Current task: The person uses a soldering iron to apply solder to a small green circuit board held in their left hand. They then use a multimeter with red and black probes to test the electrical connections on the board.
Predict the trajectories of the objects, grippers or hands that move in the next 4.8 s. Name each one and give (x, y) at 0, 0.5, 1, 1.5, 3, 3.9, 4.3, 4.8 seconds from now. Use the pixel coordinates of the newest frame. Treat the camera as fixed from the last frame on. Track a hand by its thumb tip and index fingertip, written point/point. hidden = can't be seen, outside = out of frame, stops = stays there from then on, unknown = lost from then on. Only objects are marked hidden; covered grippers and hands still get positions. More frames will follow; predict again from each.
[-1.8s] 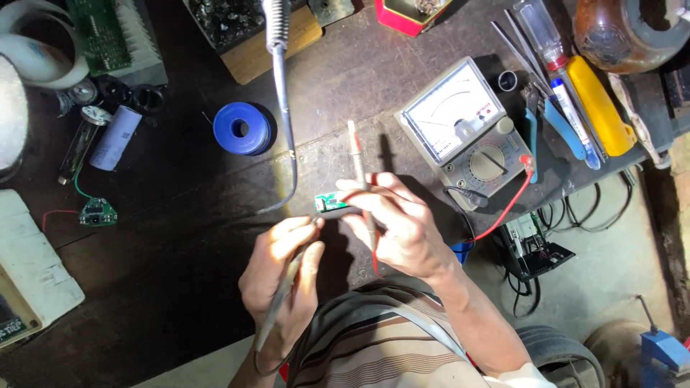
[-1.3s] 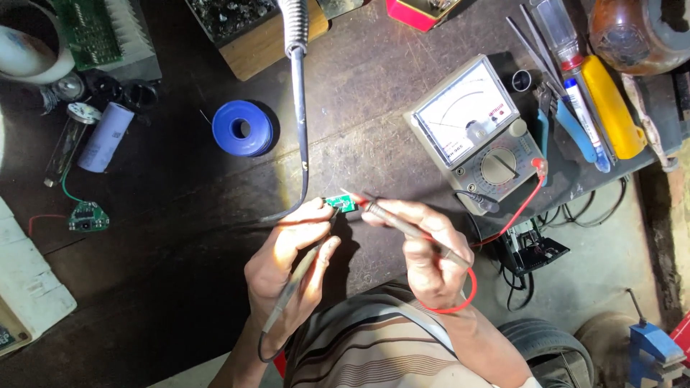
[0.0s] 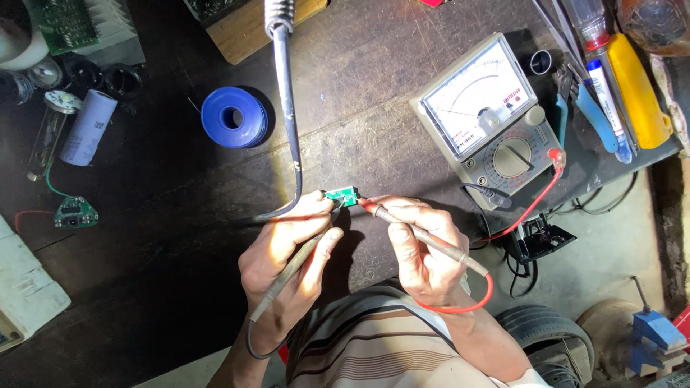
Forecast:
small green rectangular circuit board: (342, 197) (341, 197) (340, 198) (340, 198) (343, 200) (358, 219) stops
red multimeter probe: (420, 234) (413, 242) (412, 242) (412, 242) (417, 242) (418, 271) (414, 265) (414, 261)
left hand: (336, 231)/(328, 224) (335, 231)/(327, 224) (336, 231)/(326, 224) (336, 231)/(328, 225) (324, 234)/(313, 224) (325, 240)/(317, 222) (323, 246)/(315, 229) (331, 246)/(323, 232)
right hand: (398, 228)/(394, 215) (385, 231)/(384, 221) (386, 231)/(387, 221) (385, 230)/(385, 221) (393, 234)/(394, 216) (397, 251)/(394, 243) (394, 243)/(387, 236) (393, 241)/(385, 234)

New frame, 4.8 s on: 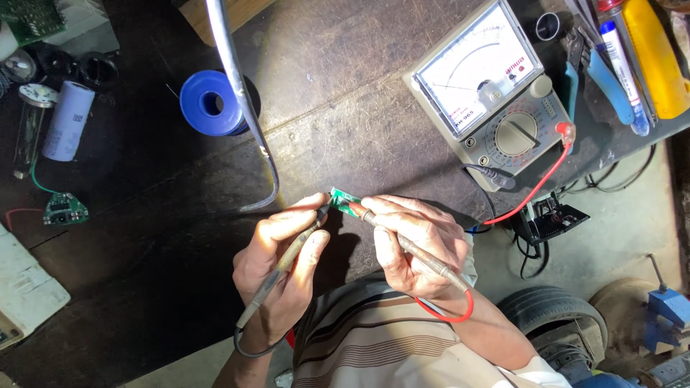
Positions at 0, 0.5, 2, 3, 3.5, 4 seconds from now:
small green rectangular circuit board: (345, 203) (347, 202) (348, 200) (357, 197) (367, 165) (370, 160)
red multimeter probe: (410, 247) (412, 245) (417, 246) (428, 245) (442, 217) (436, 220)
black multimeter probe: (281, 265) (282, 261) (277, 260) (321, 291) (300, 248) (306, 245)
left hand: (323, 234)/(315, 219) (328, 232)/(320, 219) (321, 233)/(313, 222) (348, 260)/(342, 245) (334, 218)/(326, 206) (341, 215)/(333, 197)
right hand: (386, 227)/(379, 219) (387, 223)/(380, 218) (393, 225)/(383, 221) (410, 234)/(393, 220) (421, 211)/(406, 186) (404, 208)/(398, 188)

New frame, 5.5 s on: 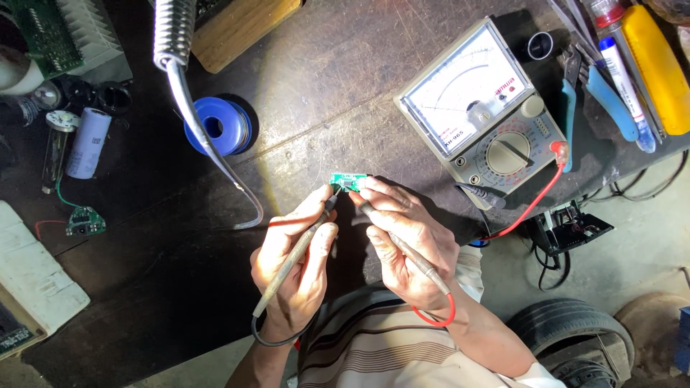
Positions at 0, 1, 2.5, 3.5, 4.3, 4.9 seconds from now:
small green rectangular circuit board: (348, 182) (350, 181) (351, 180) (349, 193) (346, 208) (341, 206)
red multimeter probe: (403, 246) (404, 246) (405, 245) (404, 233) (426, 245) (418, 235)
black multimeter probe: (293, 255) (297, 253) (297, 253) (314, 293) (310, 292) (313, 287)
left hand: (328, 226)/(323, 206) (329, 223)/(325, 208) (332, 224)/(324, 207) (342, 262)/(339, 235) (335, 258)/(322, 243) (340, 257)/(329, 237)
right hand: (375, 233)/(371, 215) (375, 232)/(370, 215) (374, 232)/(372, 216) (385, 233)/(384, 204) (413, 248)/(400, 212) (406, 239)/(389, 209)

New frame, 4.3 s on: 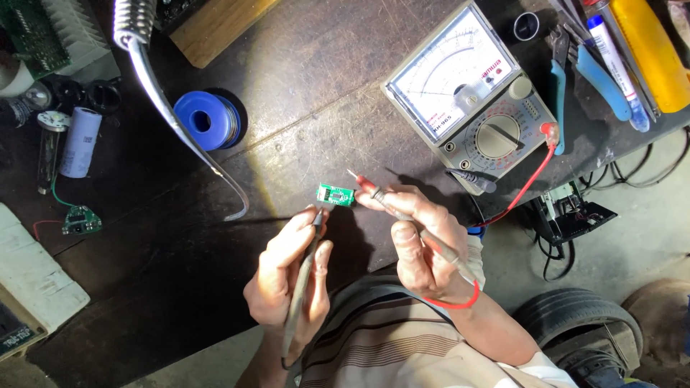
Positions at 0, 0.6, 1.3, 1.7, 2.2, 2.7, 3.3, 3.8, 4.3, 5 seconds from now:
red multimeter probe: (416, 228) (408, 220) (413, 218) (412, 218) (412, 221) (410, 223) (403, 228) stops
black multimeter probe: (303, 280) (306, 275) (254, 222) (255, 216) (259, 216) stops
left hand: (327, 246)/(314, 232) (332, 244)/(319, 225) (301, 213)/(304, 202) (304, 209)/(306, 198) (308, 209)/(310, 199) stops
right hand: (403, 232)/(390, 197) (395, 224)/(379, 195) (397, 223)/(387, 197) (395, 222)/(384, 199) (393, 224)/(384, 202) (390, 225)/(380, 203) (376, 225)/(373, 205) stops

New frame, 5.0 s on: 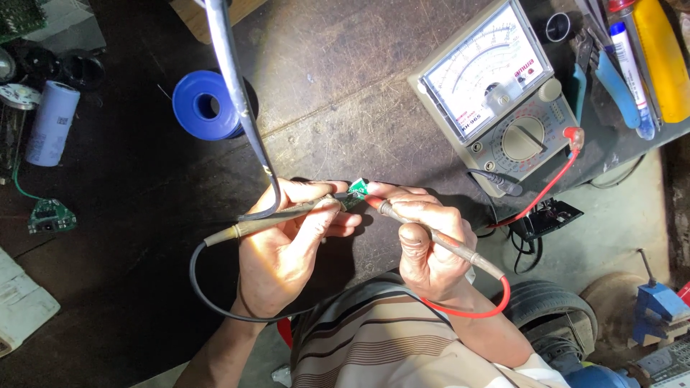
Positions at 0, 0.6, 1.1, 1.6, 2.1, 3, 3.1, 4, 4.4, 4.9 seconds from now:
small green rectangular circuit board: (357, 191) (358, 191) (355, 194) (353, 207) (357, 199) (361, 190) stops
red multimeter probe: (436, 236) (435, 235) (447, 247) (444, 237) (429, 251) (433, 228) stops
black multimeter probe: (273, 220) (273, 219) (268, 232) (297, 286) (295, 275) (299, 259) stops
left hand: (332, 210)/(327, 198) (332, 210)/(327, 198) (317, 213)/(316, 197) (333, 261)/(328, 238) (331, 249)/(324, 224) (333, 228)/(328, 211) stops
right hand: (407, 231)/(401, 211) (408, 230)/(401, 209) (429, 244)/(419, 219) (428, 243)/(414, 212) (410, 248)/(398, 224) (407, 225)/(398, 200) (407, 224)/(398, 200) (407, 224)/(397, 197) (406, 224)/(399, 197) (413, 225)/(401, 199)

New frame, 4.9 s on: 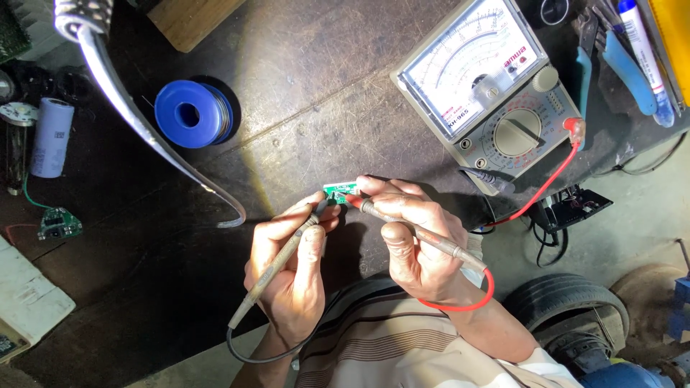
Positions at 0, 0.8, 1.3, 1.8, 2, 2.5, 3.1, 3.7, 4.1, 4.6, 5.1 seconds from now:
small green rectangular circuit board: (341, 192) (342, 193) (328, 188) (329, 184) stops
red multimeter probe: (416, 231) (431, 220) (417, 224) stops
black multimeter probe: (279, 263) (332, 311) (284, 294) (300, 278) (300, 277) (300, 274) (298, 273) (295, 272) (294, 271) (295, 271) (289, 268)
left hand: (313, 230)/(310, 215) (359, 279)/(350, 251) (313, 261)/(302, 239) (329, 241)/(323, 221) (330, 239)/(325, 219) (331, 235)/(326, 218) (329, 236)/(324, 219) (326, 234)/(323, 218) stops
right hand: (390, 229)/(382, 202) (416, 227)/(395, 195) (398, 236)/(377, 206) (390, 232)/(376, 205) (389, 233)/(373, 202) (386, 234)/(373, 203) stops

